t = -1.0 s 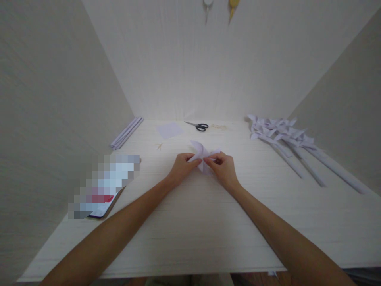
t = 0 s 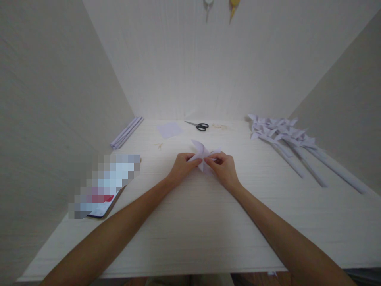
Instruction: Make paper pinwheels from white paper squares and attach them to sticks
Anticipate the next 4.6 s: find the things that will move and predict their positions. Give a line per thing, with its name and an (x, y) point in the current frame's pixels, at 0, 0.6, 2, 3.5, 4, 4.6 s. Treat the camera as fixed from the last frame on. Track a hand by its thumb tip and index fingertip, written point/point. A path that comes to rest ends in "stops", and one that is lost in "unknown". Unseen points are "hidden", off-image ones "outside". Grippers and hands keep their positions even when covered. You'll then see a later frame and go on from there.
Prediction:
white paper pinwheel: (204, 156) (204, 157) (205, 157) (197, 179) (193, 180) (193, 151)
small wooden toothpick pin: (160, 145) (160, 145) (160, 145) (160, 145) (159, 146) (202, 135)
left hand: (201, 160)/(201, 164) (202, 160)/(203, 163) (203, 160)/(204, 159) (191, 177)/(200, 170) (184, 178)/(197, 171) (191, 151)/(192, 147)
right hand: (206, 159)/(206, 160) (208, 158)/(218, 147) (208, 159)/(220, 146) (173, 143)/(175, 144) (157, 145)/(157, 145) (197, 136)/(198, 137)

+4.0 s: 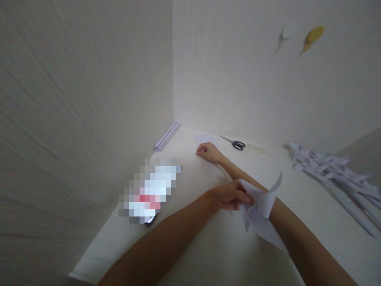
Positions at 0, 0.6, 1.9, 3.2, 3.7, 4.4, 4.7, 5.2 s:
white paper pinwheel: (259, 208) (249, 172) (248, 176) stops
small wooden toothpick pin: (197, 156) (251, 155) (251, 180) (250, 179) (251, 179) (252, 180) (252, 180) hidden
left hand: (252, 204)/(258, 198) (248, 173)/(247, 168) (245, 177)/(243, 176) (246, 177)/(246, 178) (246, 178)/(246, 179) (248, 178)/(248, 182) (249, 178)/(245, 184) (247, 178)/(245, 184)
right hand: (197, 154)/(198, 155) (248, 156)/(248, 158) (258, 181)/(258, 188) (258, 180)/(259, 188) (258, 180)/(260, 189) (259, 180)/(263, 190) (259, 181)/(263, 191) (257, 182)/(256, 186)

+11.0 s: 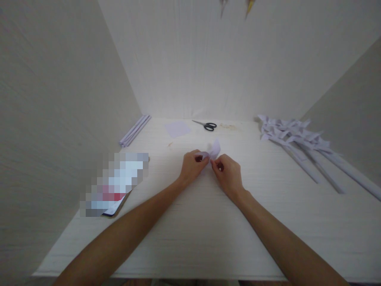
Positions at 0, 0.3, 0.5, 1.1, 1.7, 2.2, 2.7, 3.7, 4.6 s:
left hand: (208, 157)/(207, 162) (209, 157)/(207, 163) (209, 158)/(207, 161) (208, 157)/(207, 160) (208, 155)/(208, 158) (206, 154)/(209, 153) stops
right hand: (213, 161)/(216, 167) (213, 160)/(216, 167) (214, 161)/(216, 166) (214, 162)/(212, 167) (214, 161)/(211, 162) (215, 161)/(211, 158) (215, 159)/(212, 161) stops

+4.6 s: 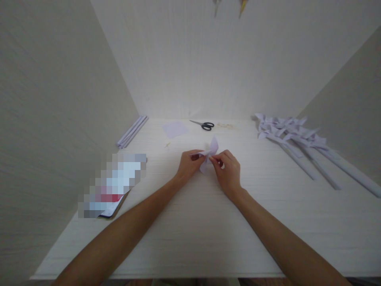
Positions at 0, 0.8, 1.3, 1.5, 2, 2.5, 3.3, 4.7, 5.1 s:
left hand: (207, 156)/(209, 152) (207, 157)/(209, 155) (205, 161)/(210, 149) (206, 161)/(214, 151) (207, 156)/(213, 157) (205, 158)/(214, 158) (203, 152)/(209, 161) stops
right hand: (211, 159)/(212, 162) (210, 159)/(212, 163) (216, 154)/(215, 157) (218, 153)/(216, 154) (215, 155)/(214, 156) (215, 156)/(215, 160) stops

